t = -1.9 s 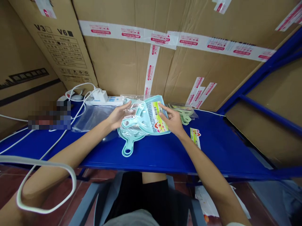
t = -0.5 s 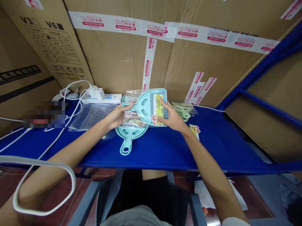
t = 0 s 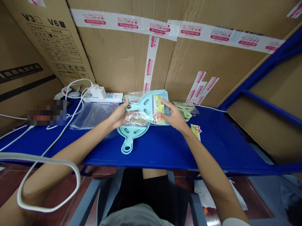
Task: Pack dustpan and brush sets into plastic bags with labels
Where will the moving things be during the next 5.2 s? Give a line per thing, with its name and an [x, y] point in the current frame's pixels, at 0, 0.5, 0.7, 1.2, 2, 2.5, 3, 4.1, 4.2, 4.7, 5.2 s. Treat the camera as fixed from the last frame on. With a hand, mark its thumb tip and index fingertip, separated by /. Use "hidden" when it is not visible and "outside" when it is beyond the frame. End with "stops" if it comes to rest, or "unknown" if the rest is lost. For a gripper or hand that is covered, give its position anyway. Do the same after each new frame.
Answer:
light blue dustpan and brush set with label: [151, 107] [152, 108] [153, 110] [151, 109] [151, 108] [151, 109] [151, 109] [153, 113] [154, 114] [153, 111] [151, 110]
clear plastic bag: [141, 109] [145, 109] [149, 111] [157, 109] [159, 109] [160, 110] [160, 111] [161, 115] [161, 116] [161, 113] [160, 111]
right hand: [156, 114]/[158, 98] [166, 102]/[170, 93] [168, 100]/[162, 99] [170, 101]/[169, 101] [169, 104]/[172, 102] [167, 106]/[165, 99] [163, 112]/[162, 106] [166, 104]/[167, 107] [166, 104]/[168, 107] [173, 103]/[171, 105] [161, 112]/[159, 103]

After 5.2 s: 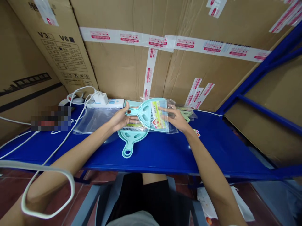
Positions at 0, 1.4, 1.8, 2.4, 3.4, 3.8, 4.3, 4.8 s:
light blue dustpan and brush set with label: [151, 115] [173, 109] [175, 110] [178, 112] stops
clear plastic bag: [159, 116] [175, 110] [177, 110] [178, 111] [182, 110] stops
left hand: [129, 101]/[140, 108] [136, 107]/[149, 115] [133, 104]/[145, 114] [133, 103]/[142, 113] [133, 107]/[133, 112] [133, 111]/[134, 115] [135, 112]/[136, 118] [138, 114]/[138, 120]
right hand: [160, 117]/[158, 108] [176, 105]/[176, 102] unknown

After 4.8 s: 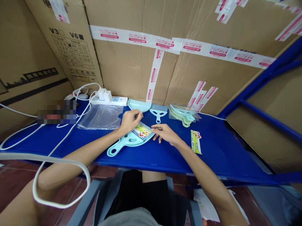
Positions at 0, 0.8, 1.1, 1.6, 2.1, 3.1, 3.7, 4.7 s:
light blue dustpan and brush set with label: [134, 136] [148, 121] [155, 116] [161, 125] [165, 122] [170, 119] [173, 119] [148, 147]
clear plastic bag: hidden hidden hidden hidden [107, 121] hidden [139, 145] [131, 154]
left hand: [142, 114]/[142, 119] [135, 104]/[135, 104] [142, 118]/[145, 114] [145, 117]/[148, 118] [123, 119]/[116, 116] unknown
right hand: [151, 130]/[150, 128] [161, 120]/[159, 121] [168, 118]/[166, 117] [165, 116]/[166, 116] [169, 114]/[170, 114] [176, 111]/[178, 112] [179, 110]/[180, 110] [149, 132]/[150, 129]

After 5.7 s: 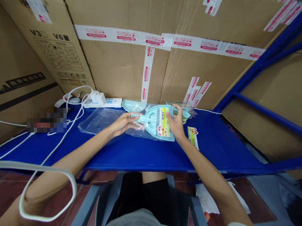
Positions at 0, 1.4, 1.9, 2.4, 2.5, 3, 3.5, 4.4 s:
light blue dustpan and brush set with label: [158, 122] [155, 119] [153, 120] [151, 115] [150, 113] [151, 114] [151, 116] [152, 119]
clear plastic bag: [142, 126] [141, 122] [154, 121] [154, 115] [153, 113] [155, 115] [155, 118] [156, 120]
left hand: [141, 118]/[144, 116] [137, 112]/[142, 111] [135, 110]/[140, 111] [130, 106]/[137, 108] [128, 104]/[136, 106] [129, 104]/[136, 107] [130, 106]/[137, 108] [132, 106]/[138, 110]
right hand: [166, 112]/[172, 105] [167, 109]/[160, 110] [169, 110]/[168, 111] [166, 113]/[168, 108] [164, 116]/[168, 106] [167, 112]/[172, 105] [167, 113]/[166, 110] [159, 123]/[159, 114]

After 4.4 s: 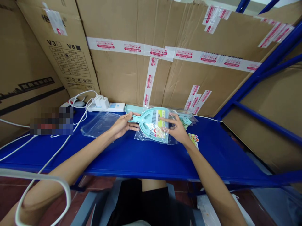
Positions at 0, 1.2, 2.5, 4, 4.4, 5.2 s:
light blue dustpan and brush set with label: [153, 124] hidden [179, 113] [182, 114] stops
clear plastic bag: [157, 126] hidden [180, 112] stops
light blue dustpan: [134, 109] [134, 109] [134, 109] [138, 112] [149, 122] [153, 132]
light blue hand brush: hidden [154, 114] [154, 114] [158, 115] [166, 117] [165, 132]
left hand: [135, 112]/[140, 115] [136, 111]/[144, 116] [138, 113]/[144, 118] [134, 120]/[132, 122] [135, 126]/[132, 126] [135, 132]/[134, 132]

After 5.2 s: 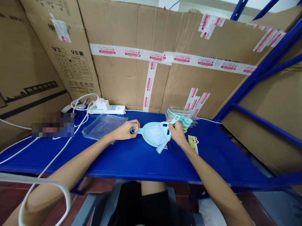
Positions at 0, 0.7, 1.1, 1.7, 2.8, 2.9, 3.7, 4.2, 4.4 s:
light blue dustpan: [152, 134] [152, 135] [148, 135] [145, 136] [151, 136] [153, 136] [151, 134] [154, 130] [154, 126]
light blue hand brush: [164, 134] [174, 127] [159, 130] [160, 129] [153, 128] [151, 124] [149, 131] [152, 129] [151, 125]
left hand: [135, 134]/[134, 134] [133, 133]/[134, 132] [132, 133]/[132, 132] [127, 130]/[130, 130] [136, 136]/[142, 120] [136, 136]/[142, 120] [140, 129]/[141, 127] [140, 128]/[138, 124] [140, 125]/[137, 121]
right hand: [169, 124]/[167, 122] [177, 121]/[175, 117] [157, 138]/[154, 135] [159, 128]/[158, 126] [151, 118]/[152, 120] [155, 111]/[156, 115] [140, 134]/[141, 136] [156, 127]/[161, 117] [160, 124]/[162, 118]

